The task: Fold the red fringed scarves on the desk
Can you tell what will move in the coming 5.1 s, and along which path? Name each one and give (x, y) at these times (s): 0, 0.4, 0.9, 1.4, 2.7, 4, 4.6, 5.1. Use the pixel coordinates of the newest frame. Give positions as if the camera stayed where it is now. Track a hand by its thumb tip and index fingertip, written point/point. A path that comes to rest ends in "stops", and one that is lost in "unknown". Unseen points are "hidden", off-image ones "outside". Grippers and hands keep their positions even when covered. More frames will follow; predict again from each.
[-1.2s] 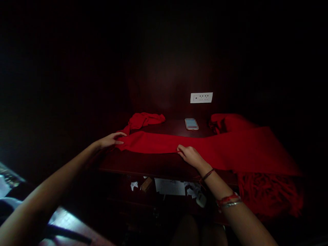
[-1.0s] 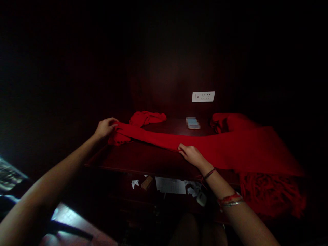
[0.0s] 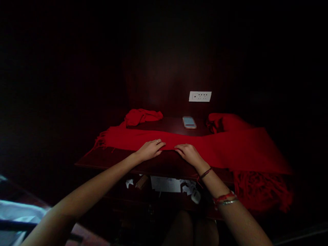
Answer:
left hand: (161, 151)/(165, 145) (133, 144)/(138, 142) (106, 119)/(110, 114) unknown
right hand: (176, 150)/(173, 149) (175, 150)/(173, 150) (176, 148)/(174, 148) (177, 153)/(173, 154) (178, 154)/(177, 156) (177, 146)/(176, 147) (182, 142)/(180, 143) (186, 141)/(186, 143)

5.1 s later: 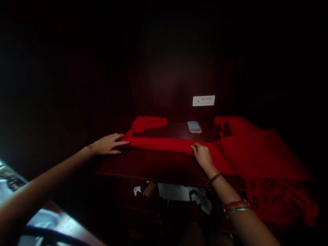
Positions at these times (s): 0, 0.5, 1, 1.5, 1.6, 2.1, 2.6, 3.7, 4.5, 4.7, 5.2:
red fringed scarf: (192, 146) (193, 146) (193, 146) (193, 138) (193, 140) (193, 145) (195, 151) (188, 154) (185, 154) (178, 154) (183, 154)
left hand: (121, 150)/(127, 142) (125, 144)/(126, 144) (122, 133)/(118, 133) (124, 115)/(123, 114) (123, 118)/(125, 116) (121, 106)/(125, 102) (127, 143)/(122, 142) (164, 155)/(164, 146) (157, 150)/(157, 143) stops
right hand: (192, 146)/(192, 148) (193, 146)/(193, 148) (193, 144)/(193, 146) (197, 134)/(196, 134) (196, 137)/(194, 137) (194, 143)/(191, 144) (187, 168)/(183, 163) (187, 156)/(188, 148) (199, 156)/(201, 148) (182, 155)/(183, 146) (215, 147)/(221, 140)

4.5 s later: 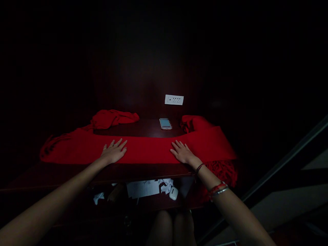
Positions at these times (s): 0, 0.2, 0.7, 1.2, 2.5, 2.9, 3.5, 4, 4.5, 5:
red fringed scarf: (156, 150) (150, 150) (155, 150) (156, 150) (151, 150) (153, 150) (153, 150) (161, 148) (165, 148) (164, 149)
left hand: (126, 148)/(126, 141) (126, 148)/(126, 141) (126, 148)/(126, 141) (125, 148)/(125, 141) (125, 148)/(125, 141) (126, 147)/(126, 141) (120, 150)/(122, 143) (122, 145)/(123, 139) (84, 141)/(81, 135) (127, 145)/(127, 139)
right hand: (170, 150)/(171, 143) (154, 150)/(155, 142) (182, 141)/(187, 135) (188, 148)/(189, 142) (164, 152)/(162, 142) (163, 155)/(162, 147) (166, 155)/(166, 148) (133, 147)/(134, 141) (136, 148)/(137, 142) (141, 147)/(143, 142)

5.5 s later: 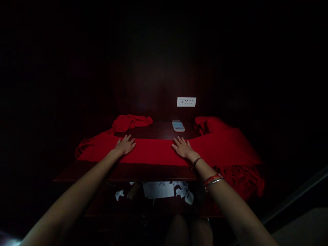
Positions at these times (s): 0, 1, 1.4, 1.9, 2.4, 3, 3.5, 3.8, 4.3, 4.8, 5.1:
red fringed scarf: (167, 152) (168, 151) (167, 152) (169, 151) (169, 146) (213, 142) (221, 151) (206, 151) (203, 149) stops
left hand: (137, 143)/(136, 139) (163, 141)/(163, 139) (158, 141)/(156, 141) (169, 142)/(167, 143) (166, 134)/(167, 134) (221, 114)/(223, 113) (233, 126)/(233, 123) (186, 142)/(186, 137) (175, 148)/(176, 142) (171, 164)/(176, 149) (175, 160)/(178, 148)
right hand: (172, 145)/(174, 139) (176, 165)/(175, 165) (178, 164)/(176, 166) (177, 163)/(176, 163) (177, 157)/(172, 153) (261, 141)/(252, 138) (262, 158)/(258, 151) (220, 154)/(216, 147) (188, 162)/(186, 153) (184, 166)/(182, 156) (184, 165)/(183, 156)

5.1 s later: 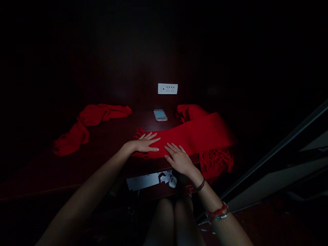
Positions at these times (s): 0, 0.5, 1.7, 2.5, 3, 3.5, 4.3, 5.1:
red fringed scarf: (184, 137) (185, 137) (185, 136) (195, 130) (207, 137) (204, 135) (206, 136) (164, 89)
left hand: (158, 151)/(160, 138) (154, 137)/(155, 131) (151, 129)/(153, 129) (169, 110)/(169, 109) (219, 114)/(218, 114) (190, 126)/(187, 128) (197, 124)/(196, 121) (146, 71)/(147, 62)
right hand: (166, 156)/(165, 147) (168, 158)/(163, 151) (156, 151)/(151, 149) (206, 123)/(203, 120) (239, 144)/(235, 138) (222, 128)/(221, 129) (205, 124)/(196, 118) (171, 79)/(170, 69)

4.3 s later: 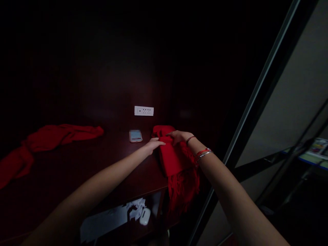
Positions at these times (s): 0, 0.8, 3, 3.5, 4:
red fringed scarf: (175, 156) (132, 113) (112, 161) (111, 164) (112, 150)
left hand: (166, 144)/(166, 141) (113, 98)/(116, 90) (19, 151)/(41, 148) (48, 173)/(61, 148) outside/(28, 172)
right hand: (175, 144)/(167, 139) (137, 105)/(137, 97) (156, 153)/(149, 148) (139, 165)/(132, 165) (154, 140)/(152, 140)

